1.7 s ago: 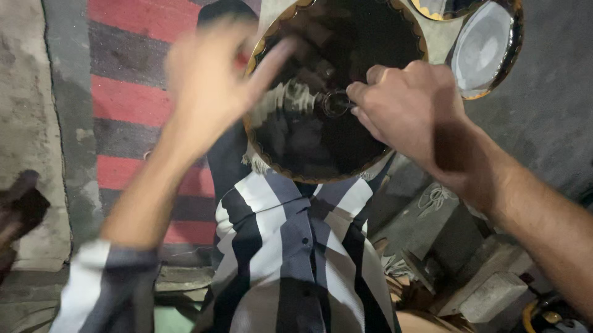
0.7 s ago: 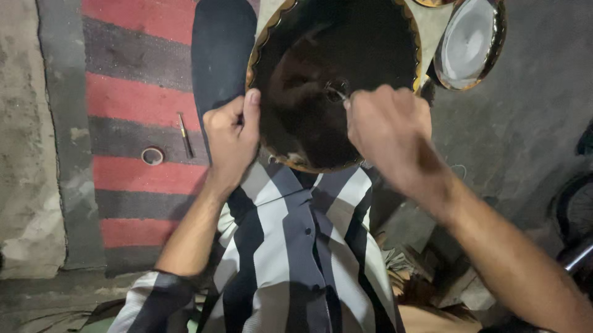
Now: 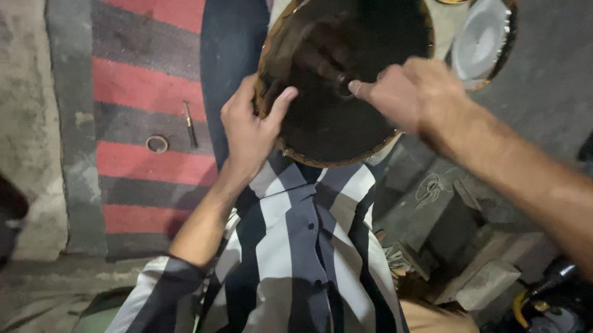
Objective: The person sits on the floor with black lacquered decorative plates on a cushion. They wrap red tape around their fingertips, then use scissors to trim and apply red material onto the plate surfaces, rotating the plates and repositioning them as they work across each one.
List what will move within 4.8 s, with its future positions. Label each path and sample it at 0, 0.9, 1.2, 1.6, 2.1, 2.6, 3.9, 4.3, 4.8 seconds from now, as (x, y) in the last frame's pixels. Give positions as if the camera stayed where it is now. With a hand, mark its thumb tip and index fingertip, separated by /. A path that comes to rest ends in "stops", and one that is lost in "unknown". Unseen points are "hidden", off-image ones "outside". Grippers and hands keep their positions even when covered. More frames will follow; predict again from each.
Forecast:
large black plate with scalloped gold rim: (345, 74) (364, 73) (369, 76) (382, 71) (379, 67) (379, 67) (379, 67) (378, 61) (377, 58)
metal divider compass: (401, 94) (470, 91) (457, 93) (475, 87) (490, 89) (415, 160) (394, 159) (430, 105) (429, 94)
left hand: (292, 90)/(270, 74) (394, 173)/(398, 109) (384, 176)/(384, 139) (373, 112)/(360, 58) (423, 190)/(454, 157) (415, 169)/(414, 160) (421, 164)/(389, 146) (386, 85)/outside (382, 83)/outside
right hand: (379, 101)/(357, 89) (451, 89)/(457, 91) (437, 85)/(441, 84) (450, 81)/(454, 81) (493, 87)/(483, 78) (398, 175)/(400, 170) (367, 176)/(381, 148) (408, 114)/(445, 80) (408, 104)/(445, 64)

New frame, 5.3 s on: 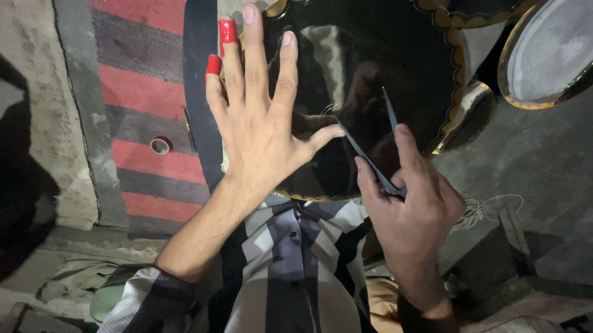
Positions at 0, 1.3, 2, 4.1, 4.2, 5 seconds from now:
large black plate with scalloped gold rim: (338, 98) (340, 95) (327, 107) (298, 135) (303, 128) (296, 139)
metal divider compass: (383, 159) (380, 157) (358, 119) (319, 97) (323, 96) (316, 95)
left hand: (338, 131)/(286, 40) (338, 127)/(285, 35) (337, 90)/(298, 9) unknown
right hand: (361, 163)/(402, 123) (359, 160)/(398, 122) (357, 117)/(373, 104) (329, 135)/(308, 85) (328, 138)/(312, 84) (328, 146)/(321, 89)

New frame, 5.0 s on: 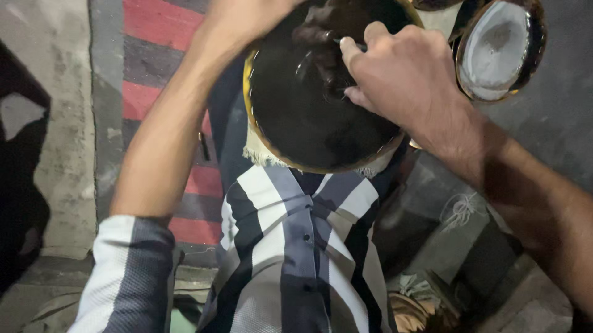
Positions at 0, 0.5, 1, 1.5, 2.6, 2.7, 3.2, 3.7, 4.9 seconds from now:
large black plate with scalloped gold rim: (334, 79) (337, 77) (337, 77) (347, 81) (123, 70) (128, 75) (147, 74) (150, 64) (150, 64)
metal divider compass: (345, 48) (347, 47) (350, 52) (371, 86) outside (515, 2) (446, 93) (427, 91) (415, 85)
small black plate with scalloped gold rim: hidden hidden hidden hidden outside outside (376, 60) (388, 47) (383, 46)
right hand: (354, 95)/(349, 40) (354, 96)/(352, 40) (353, 96)/(359, 44) (362, 103)/(395, 74) outside outside (415, 90)/(445, 88) (400, 103)/(440, 63) (392, 99)/(429, 52)

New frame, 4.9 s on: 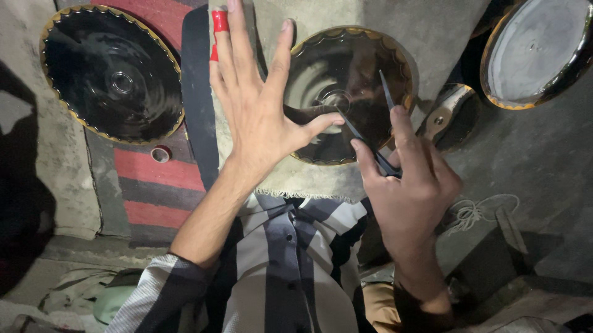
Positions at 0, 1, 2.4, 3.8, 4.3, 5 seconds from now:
metal divider compass: (382, 141) (496, 150) hidden (407, 121) (397, 118) (382, 109)
small black plate with scalloped gold rim: (343, 96) (340, 106) outside stops
large black plate with scalloped gold rim: (537, 50) (537, 50) hidden (362, 65) (360, 62) (359, 68)
left hand: (339, 119)/(285, 25) (307, 97)/(282, 69) (239, 28)/outside (351, 95)/outside (347, 96)/outside (96, 100)/(45, 108)
right hand: (359, 148)/(397, 109) (445, 136)/(480, 107) unknown

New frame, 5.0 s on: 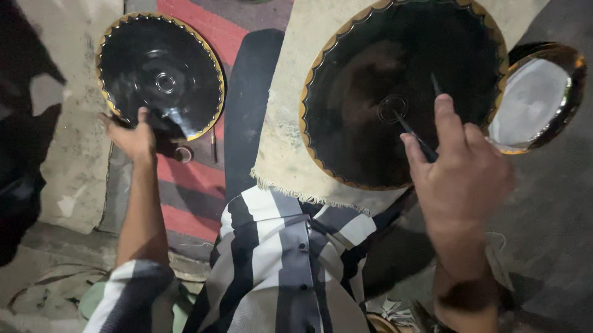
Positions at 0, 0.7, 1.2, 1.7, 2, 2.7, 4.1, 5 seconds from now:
large black plate with scalloped gold rim: (161, 79) (105, 53) (373, 103) (395, 102) (393, 100) (179, 106) (162, 88) (162, 88)
metal divider compass: (426, 130) (488, 171) (495, 198) (515, 195) (505, 195) (448, 201) outside (578, 159)
large black plate with scalloped gold rim: (402, 94) (402, 94) (402, 94) (402, 94) (402, 94) (402, 94) outside (561, 0)
left hand: (143, 96)/(94, 96) outside (302, 80)/(300, 57) (335, 101)/(335, 52) (334, 105)/(338, 64) (92, 118)/(80, 97) outside (275, 47)/(270, 32)
right hand: (407, 142)/(443, 97) (449, 169)/(462, 182) (458, 175)/(475, 175) (471, 165)/(487, 184) (469, 165)/(483, 178) (419, 166)/(425, 160) outside (555, 137)/(566, 142)

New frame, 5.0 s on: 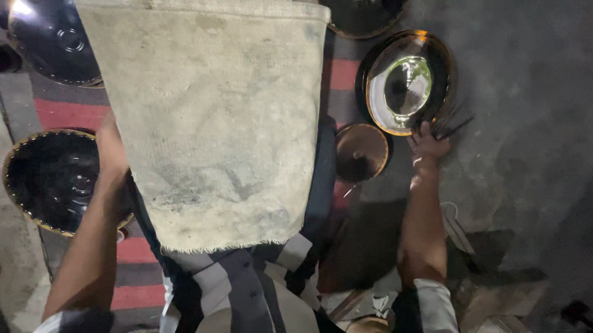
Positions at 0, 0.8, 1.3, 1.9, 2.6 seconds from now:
metal divider compass: (450, 126) (443, 137) (531, 132) (350, 149) (291, 183)
black gold-rimmed plate with shiny underside: (410, 83) (410, 87) (472, 86) (240, 133) (240, 137)
left hand: (144, 123)/(136, 111) (127, 166)/(116, 150) (118, 169)/(99, 150) (167, 166)/(130, 119) (233, 169)/(144, 105)
right hand: (425, 113)/(438, 113) (418, 118)/(433, 120) (530, 101)/(538, 108) (317, 146)/(337, 159) (276, 188)/(304, 160)

